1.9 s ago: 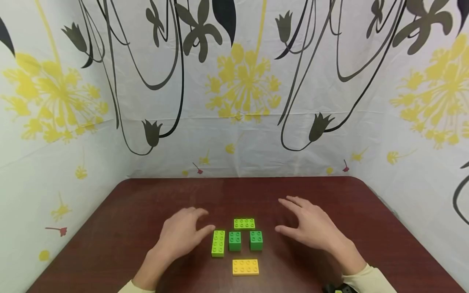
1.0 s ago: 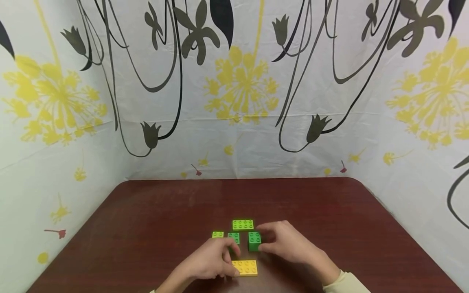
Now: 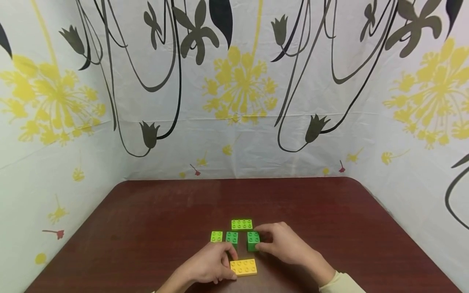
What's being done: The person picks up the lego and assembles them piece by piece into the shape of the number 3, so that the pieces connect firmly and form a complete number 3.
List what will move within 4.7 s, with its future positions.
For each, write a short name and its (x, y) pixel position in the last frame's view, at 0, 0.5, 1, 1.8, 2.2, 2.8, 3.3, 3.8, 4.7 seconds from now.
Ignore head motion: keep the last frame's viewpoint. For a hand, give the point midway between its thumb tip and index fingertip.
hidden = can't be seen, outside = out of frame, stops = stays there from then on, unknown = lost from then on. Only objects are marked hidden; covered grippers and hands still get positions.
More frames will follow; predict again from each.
dark green square lego brick: (254, 241) (255, 242) (254, 243) (252, 252) (252, 254) (251, 255) stops
right hand: (256, 240) (259, 240) (260, 243) (260, 251) (259, 253) (258, 254) (256, 254) stops

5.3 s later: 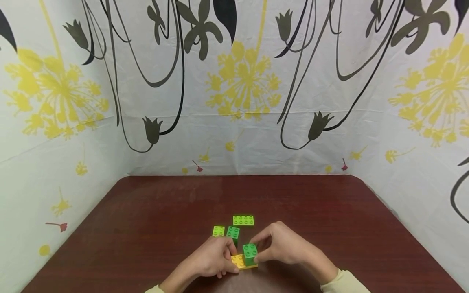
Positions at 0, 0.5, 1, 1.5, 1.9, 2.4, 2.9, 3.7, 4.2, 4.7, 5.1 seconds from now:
lime green long lego brick: (218, 232) (218, 232) (218, 232) (218, 232) (218, 238) (218, 236) (217, 236) (217, 226) (220, 222) (224, 223) (228, 227)
left hand: (241, 266) (241, 265) (240, 262) (222, 239) (222, 242) (218, 244) (216, 245) (217, 231) (221, 226) (225, 228) (228, 231)

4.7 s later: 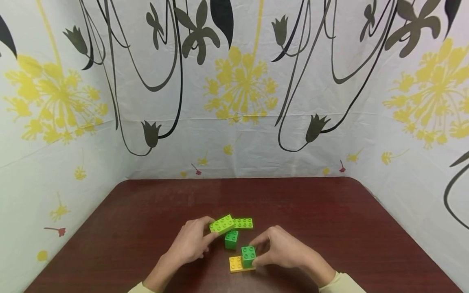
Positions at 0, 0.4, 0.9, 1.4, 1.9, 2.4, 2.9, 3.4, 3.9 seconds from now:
lime green long lego brick: (222, 225) (226, 229) (232, 236) (235, 242) (238, 246) (241, 250) stops
left hand: (223, 231) (226, 234) (232, 239) (235, 245) (238, 250) (240, 254) stops

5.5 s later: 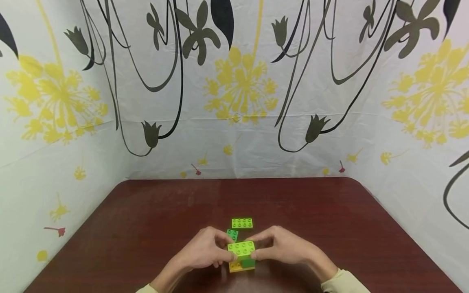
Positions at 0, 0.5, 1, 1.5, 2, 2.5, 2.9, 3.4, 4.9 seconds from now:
left hand: (242, 254) (241, 255) (240, 248) (233, 236) (234, 236) (235, 236) (235, 232) (236, 228) (240, 236)

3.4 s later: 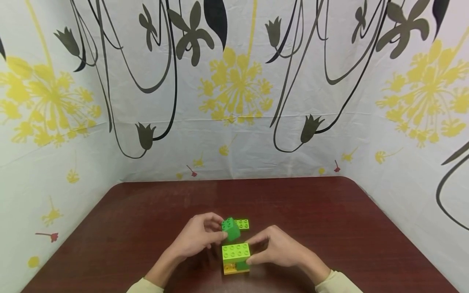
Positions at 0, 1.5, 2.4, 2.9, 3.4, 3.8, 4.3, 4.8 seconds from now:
dark green square lego brick: (231, 229) (235, 237) (239, 241) stops
left hand: (231, 230) (236, 237) (241, 242) (243, 242) (244, 245) stops
right hand: (247, 256) (246, 256) (247, 256) (247, 257) (247, 257) (247, 257) (247, 258) (247, 239)

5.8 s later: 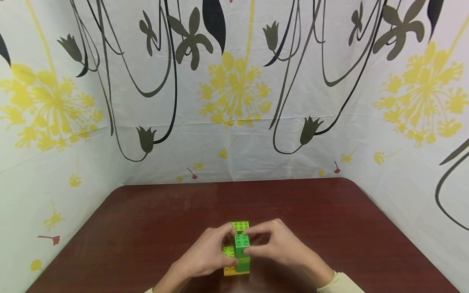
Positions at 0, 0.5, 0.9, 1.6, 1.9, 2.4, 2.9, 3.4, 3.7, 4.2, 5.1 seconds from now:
left hand: (242, 254) (243, 254) (243, 254) (239, 242) (233, 229) (234, 229) (236, 229) (237, 230) (237, 230) (235, 229) (232, 227)

